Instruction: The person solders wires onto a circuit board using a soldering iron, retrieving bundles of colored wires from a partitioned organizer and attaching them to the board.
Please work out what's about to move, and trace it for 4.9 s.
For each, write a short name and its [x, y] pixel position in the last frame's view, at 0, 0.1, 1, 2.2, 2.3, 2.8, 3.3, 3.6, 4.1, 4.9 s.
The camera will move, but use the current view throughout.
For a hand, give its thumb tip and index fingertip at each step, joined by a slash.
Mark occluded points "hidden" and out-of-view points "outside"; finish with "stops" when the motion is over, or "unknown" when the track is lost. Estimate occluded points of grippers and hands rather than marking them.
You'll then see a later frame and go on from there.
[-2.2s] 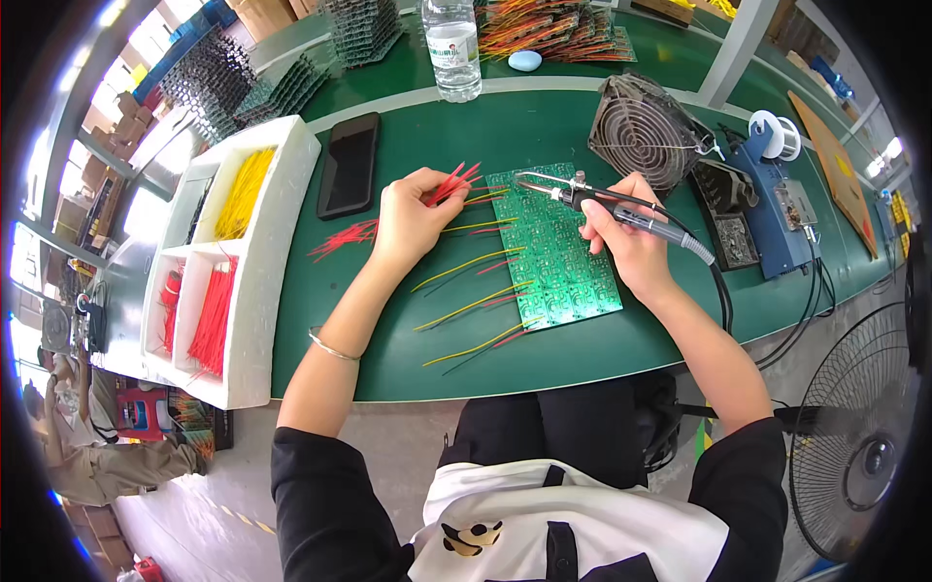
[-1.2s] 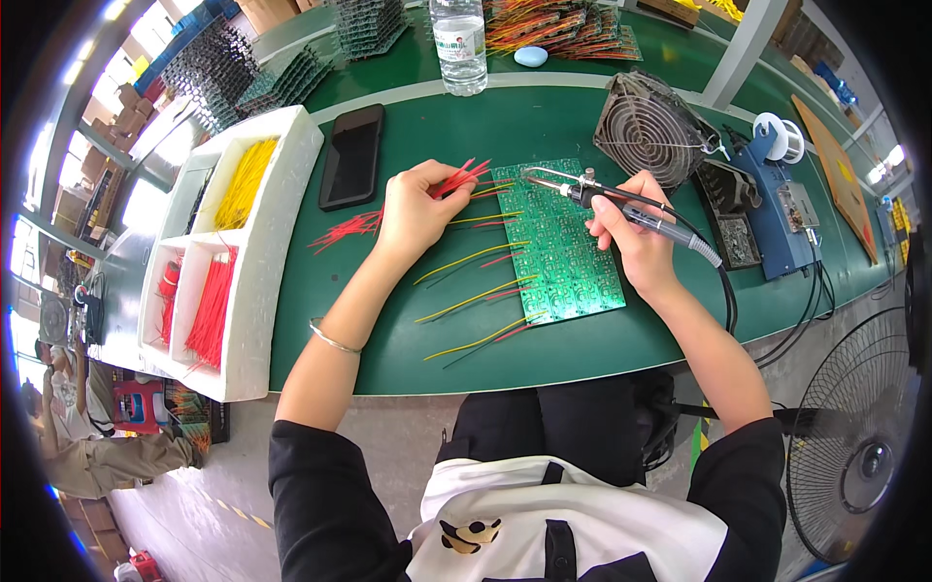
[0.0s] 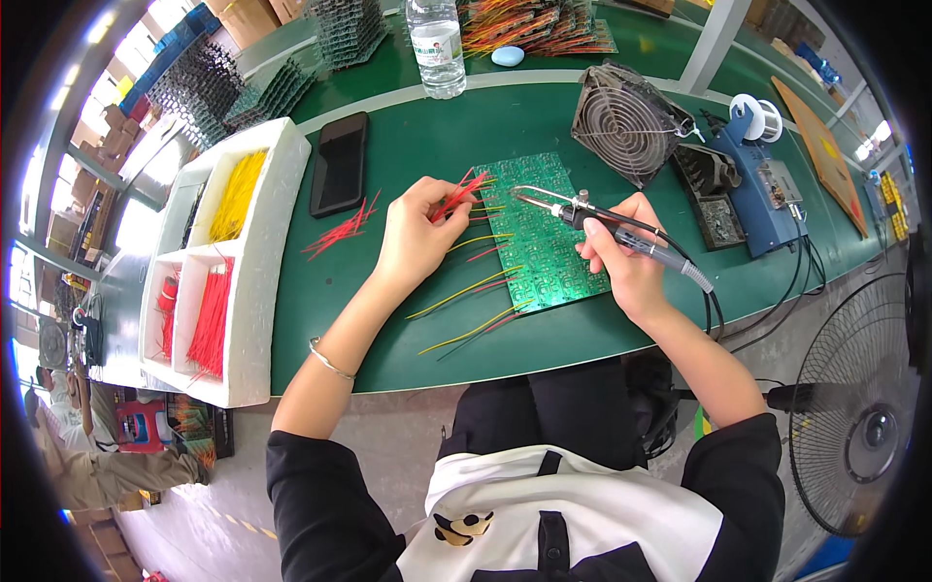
soldering iron with solder feeder: [615, 233] [614, 234] [611, 234] [611, 234] [613, 232] [620, 229] [634, 264] [629, 265] [626, 272] [623, 272]
bunch of long red wires: [457, 196] [460, 203] [464, 204] [471, 205] [470, 205] [464, 197] [461, 223] [461, 228] [468, 235] [468, 234]
left hand: [464, 208]/[464, 202] [464, 207]/[466, 199] [466, 211]/[471, 198] [463, 211]/[472, 198] [464, 211]/[473, 198] [451, 200]/[462, 187] [453, 235]/[445, 228] [457, 238]/[453, 229] [468, 244]/[465, 235] [469, 244]/[466, 236]
right hand: [587, 224]/[607, 226] [587, 224]/[606, 228] [582, 226]/[603, 228] [584, 224]/[603, 228] [588, 221]/[604, 226] [599, 215]/[615, 220] [616, 252]/[630, 260] [609, 256]/[625, 261] [603, 261]/[619, 266] [601, 258]/[618, 268]

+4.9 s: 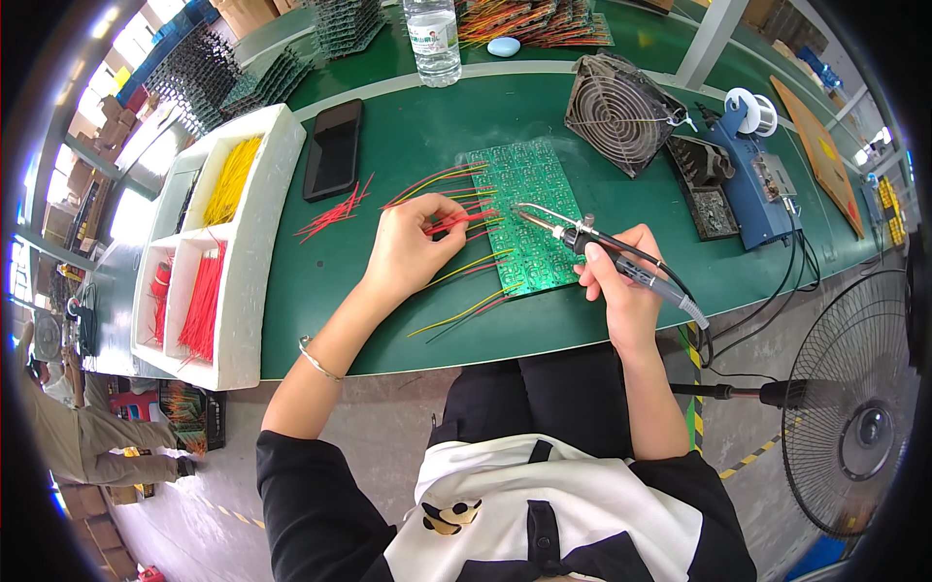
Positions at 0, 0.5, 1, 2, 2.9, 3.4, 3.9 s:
soldering iron with solder feeder: [613, 258] [609, 259] [607, 259] [608, 257] [613, 254] [620, 273] [623, 285]
bunch of long red wires: [459, 220] [458, 220] [459, 219] [456, 219] [376, 163] [464, 243] [462, 239]
left hand: [459, 229]/[457, 221] [460, 230]/[457, 219] [462, 225]/[460, 217] [462, 225]/[459, 217] [375, 178]/[375, 172] [463, 251]/[467, 240] [460, 256]/[461, 249]
right hand: [591, 243]/[608, 254] [584, 247]/[603, 255] [582, 248]/[599, 255] [587, 246]/[602, 251] [591, 244]/[606, 249] [601, 265]/[614, 266] [602, 275]/[617, 275]

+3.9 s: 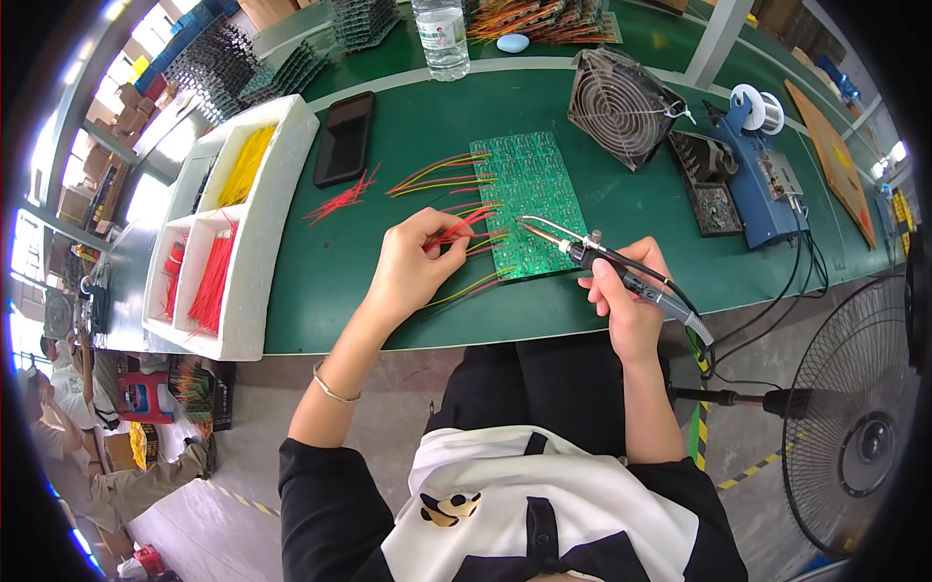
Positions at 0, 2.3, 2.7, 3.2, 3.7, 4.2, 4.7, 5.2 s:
soldering iron with solder feeder: [619, 274] [616, 280] [619, 281] [629, 294] [623, 304] [621, 308] [620, 312] [621, 317]
bunch of long red wires: [463, 224] [456, 228] [445, 229] [446, 253] [467, 254] [468, 258] [469, 266] [468, 268]
left hand: [461, 241]/[462, 234] [459, 238]/[463, 228] [446, 235]/[449, 225] [449, 264]/[447, 255] [467, 268]/[475, 256] stops
right hand: [597, 262]/[613, 264] [593, 274]/[610, 274] [601, 270]/[615, 272] [609, 286]/[625, 284] [602, 300]/[619, 298] [603, 307]/[620, 302] [598, 311]/[617, 306] [597, 312]/[619, 310]

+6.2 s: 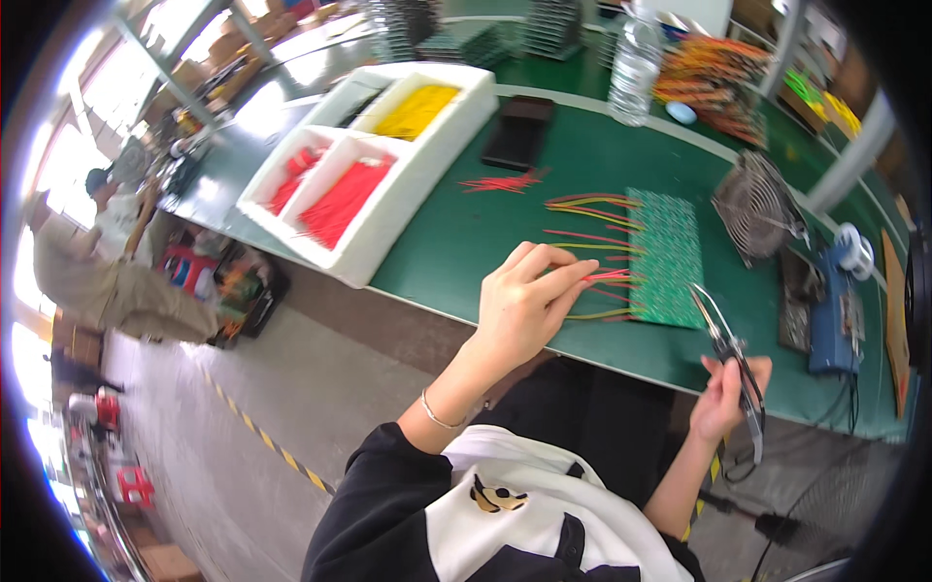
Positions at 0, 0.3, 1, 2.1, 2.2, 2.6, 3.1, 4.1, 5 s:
soldering iron with solder feeder: [737, 371] [721, 357] [722, 362] [748, 232] [742, 240] [738, 259] [731, 262] [724, 268] [741, 299]
bunch of long red wires: [597, 276] [349, 161] hidden hidden hidden hidden hidden hidden hidden
bunch of short red wires: hidden hidden hidden [514, 142] [570, 172] [629, 210] [631, 209] hidden [634, 215]
left hand: [579, 275]/[587, 261] [361, 170]/[359, 167] [316, 154]/[316, 143] [511, 152]/[514, 147] [563, 172]/[566, 167] [624, 212]/[632, 208] [625, 212]/[631, 206] unknown
right hand: [734, 362]/[738, 367] [722, 355]/[725, 362] [718, 352]/[723, 358] [738, 220]/[741, 230] [730, 224]/[732, 234] [727, 243]/[731, 254] [720, 245]/[725, 256] [709, 248]/[717, 257] [735, 284]/[739, 295]

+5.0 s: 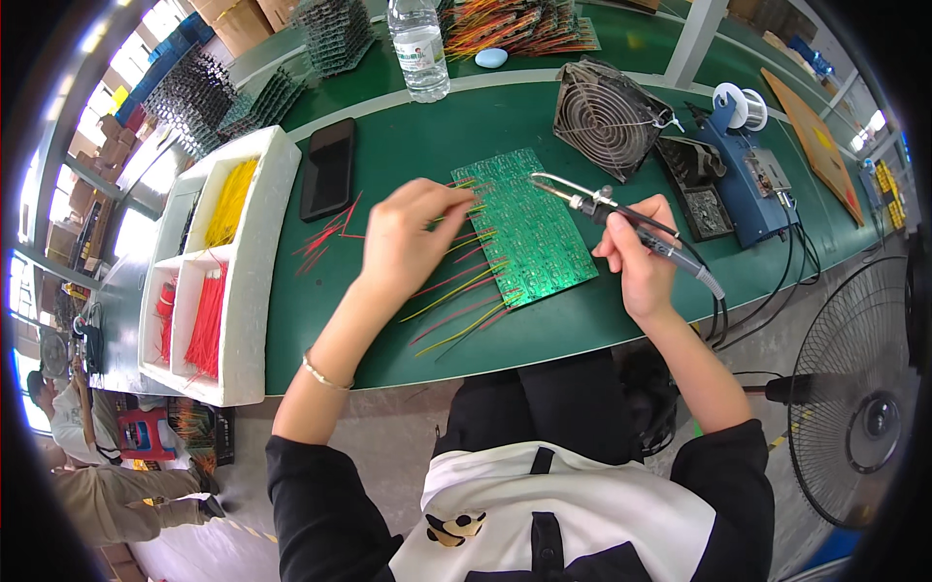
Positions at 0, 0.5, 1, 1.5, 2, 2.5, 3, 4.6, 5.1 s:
soldering iron with solder feeder: [629, 227] [613, 244] [608, 247] [604, 248] [601, 251] [607, 249] [631, 240] [617, 281] [617, 281]
bunch of short red wires: [469, 199] [482, 216] [484, 217] [484, 216] [483, 216] [484, 217] [485, 216] [505, 239] [506, 239]
left hand: [462, 205]/[468, 195] [473, 222]/[477, 214] [474, 223]/[480, 214] [478, 225]/[479, 217] [478, 226]/[479, 217] [477, 225]/[482, 217] [476, 222]/[480, 214] [493, 247]/[498, 238] [494, 247]/[499, 239]
right hand: [614, 216]/[625, 223] [584, 235]/[602, 235] [580, 236]/[598, 237] [576, 239]/[594, 240] [576, 241]/[594, 242] [578, 241]/[595, 243] [614, 230]/[629, 231] [594, 272]/[615, 275] [597, 268]/[615, 276]

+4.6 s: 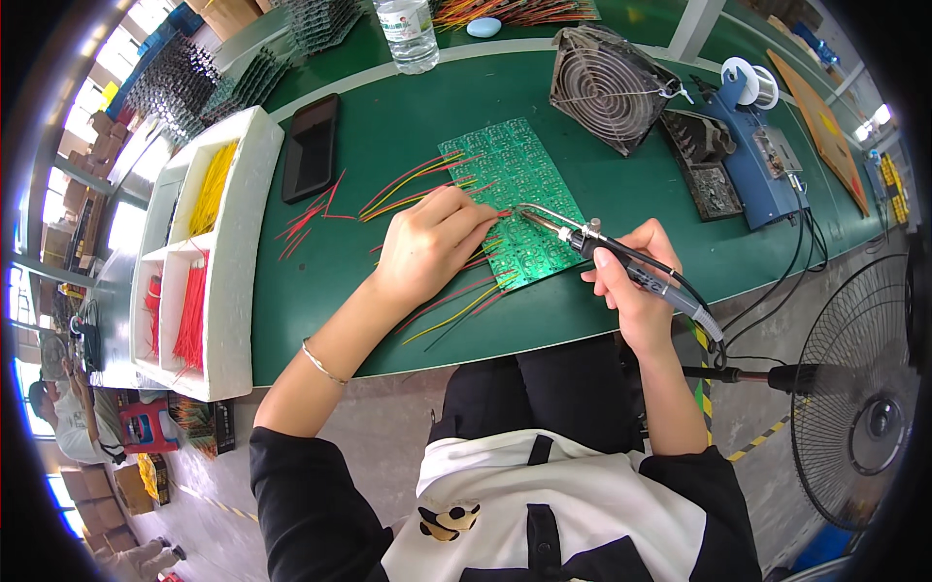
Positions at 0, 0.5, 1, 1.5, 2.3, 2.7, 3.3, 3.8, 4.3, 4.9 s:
soldering iron with solder feeder: [620, 262] [620, 263] [623, 262] [626, 257] [629, 259] [631, 236] [629, 251] [627, 253] [629, 253] [638, 247]
right hand: [596, 252]/[619, 256] [599, 248]/[618, 257] [602, 250]/[621, 258] [608, 241]/[624, 255] [611, 242]/[628, 254] [601, 229]/[613, 207] [609, 242]/[619, 241] [607, 245]/[618, 243] [610, 245]/[619, 244] [619, 238]/[632, 240]

